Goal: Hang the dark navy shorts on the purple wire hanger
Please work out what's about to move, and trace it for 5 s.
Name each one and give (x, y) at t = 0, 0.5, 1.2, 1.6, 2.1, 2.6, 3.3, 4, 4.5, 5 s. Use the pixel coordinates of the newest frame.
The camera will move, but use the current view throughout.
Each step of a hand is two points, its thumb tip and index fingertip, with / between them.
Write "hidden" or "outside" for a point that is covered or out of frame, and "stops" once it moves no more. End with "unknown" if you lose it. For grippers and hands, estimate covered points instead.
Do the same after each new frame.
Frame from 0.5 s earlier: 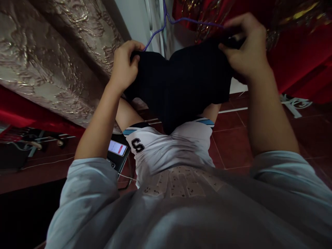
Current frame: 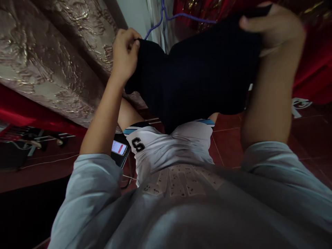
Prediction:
dark navy shorts: (189, 75) (173, 82) (163, 116) (135, 115) (151, 95) (175, 80) (167, 76) (163, 78) (166, 87) (175, 76)
purple wire hanger: (170, 29) (164, 36) (134, 66) (116, 91) (120, 66) (161, 44) (158, 36) stops
left hand: (153, 41)/(147, 42) (137, 58)/(134, 51) (144, 68)/(156, 74) (121, 103)/(131, 105) (113, 60)/(99, 48) (162, 99)/(162, 91) (160, 99)/(155, 93) (168, 106)/(168, 111) (161, 63)/(163, 61) (108, 66)/(126, 71)

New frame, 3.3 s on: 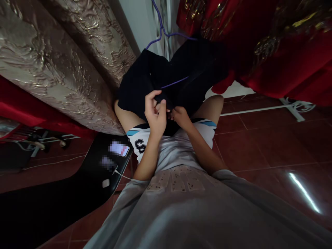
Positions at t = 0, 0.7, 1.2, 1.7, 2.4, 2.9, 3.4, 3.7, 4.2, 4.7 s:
dark navy shorts: (171, 80) (167, 82) (171, 90) (179, 80) (174, 119) (168, 110) (162, 103) (164, 105) (160, 103) (157, 98)
purple wire hanger: (167, 48) (167, 48) (167, 48) (167, 48) (167, 48) (167, 48) (167, 48) (167, 48) (167, 48) (163, 57)
left hand: (164, 101)/(159, 95) (171, 109)/(171, 113) (167, 68)/(168, 65) (116, 70)/(132, 75) (173, 95)/(177, 95) (153, 119)/(149, 125) (120, 94)/(118, 98) (125, 94)/(120, 99) (117, 88)/(111, 95) (111, 74)/(119, 67)
right hand: (167, 106)/(169, 116) (174, 75)/(173, 86) (171, 54)/(171, 72) (163, 102)/(165, 109) (169, 106)/(169, 104) (172, 80)/(169, 79) (181, 82)/(186, 88) (185, 82)/(192, 88) (181, 80)/(191, 87) (182, 74)/(187, 84)

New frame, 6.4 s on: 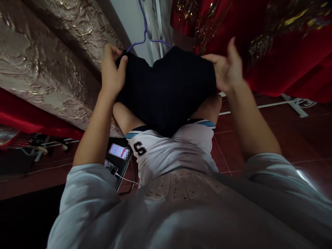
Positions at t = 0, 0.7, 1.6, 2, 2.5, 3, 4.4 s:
dark navy shorts: (167, 89) (161, 82) (152, 101) (170, 76) (174, 99) (167, 101) (167, 83)
purple wire hanger: (148, 46) (132, 33) (114, 77) (147, 36) (160, 73) (144, 78) (160, 45)
left hand: (127, 51)/(121, 53) (133, 57)/(124, 42) (113, 79)/(116, 79) (145, 97)/(147, 83) (155, 104)/(153, 98) (154, 107)/(154, 103) (165, 107)/(164, 107)
right hand: (216, 32)/(197, 65) (180, 45)/(186, 36) (174, 73)/(176, 82) (204, 29)/(199, 56) (222, 75)/(213, 83) (213, 57)/(205, 72) (164, 115)/(170, 124)

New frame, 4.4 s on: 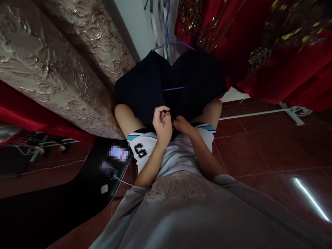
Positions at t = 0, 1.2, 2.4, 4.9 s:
dark navy shorts: (171, 86) (170, 88) (174, 86) (166, 107)
left hand: (169, 109)/(168, 109) (176, 115)/(174, 118) (124, 90)/(128, 88) (129, 99)/(130, 101)
right hand: (167, 118)/(172, 127) (181, 53)/(179, 71) (184, 94)/(183, 102) (186, 80)/(191, 85)

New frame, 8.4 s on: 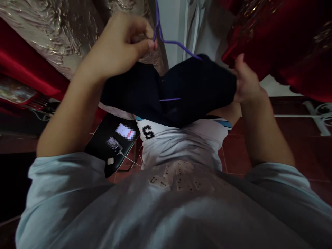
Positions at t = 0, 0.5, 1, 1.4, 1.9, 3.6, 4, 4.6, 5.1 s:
dark navy shorts: (174, 90) (204, 59) (191, 66) (192, 61) (191, 67) (190, 67) (191, 66) (192, 63) (194, 66)
purple wire hanger: (166, 52) (195, 18) (204, 13) stops
left hand: (157, 38)/(154, 50) (170, 76)/(189, 52) (187, 79)/(191, 66) (188, 89)/(192, 80) (127, 128)/(114, 126) (118, 140)/(116, 138) (126, 127)/(125, 125) (183, 99)/(182, 101) (186, 68)/(187, 54)
right hand: (229, 59)/(213, 79) outside/(295, 21) (263, 71)/(253, 80) (183, 96)/(183, 104) (185, 101)/(190, 110) (184, 101)/(189, 110) (185, 97)/(188, 111) (187, 87)/(186, 97) (201, 31)/(198, 52)

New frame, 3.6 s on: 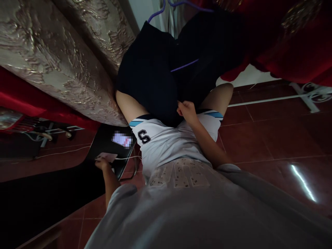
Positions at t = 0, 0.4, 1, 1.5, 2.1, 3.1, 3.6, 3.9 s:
dark navy shorts: (174, 68) (175, 67) (175, 64) (175, 68) (182, 73) (171, 97) (169, 92) (166, 90)
left hand: (116, 149)/(113, 148) (121, 135)/(121, 134) (173, 100)/(173, 102) (168, 70)/(167, 57) unknown
right hand: (175, 101)/(180, 110) (174, 98)/(180, 111) (174, 88)/(175, 98) (175, 34)/(176, 55) (164, 99)/(169, 105) (174, 63)/(171, 67) (184, 67)/(191, 68) (185, 67)/(192, 71)

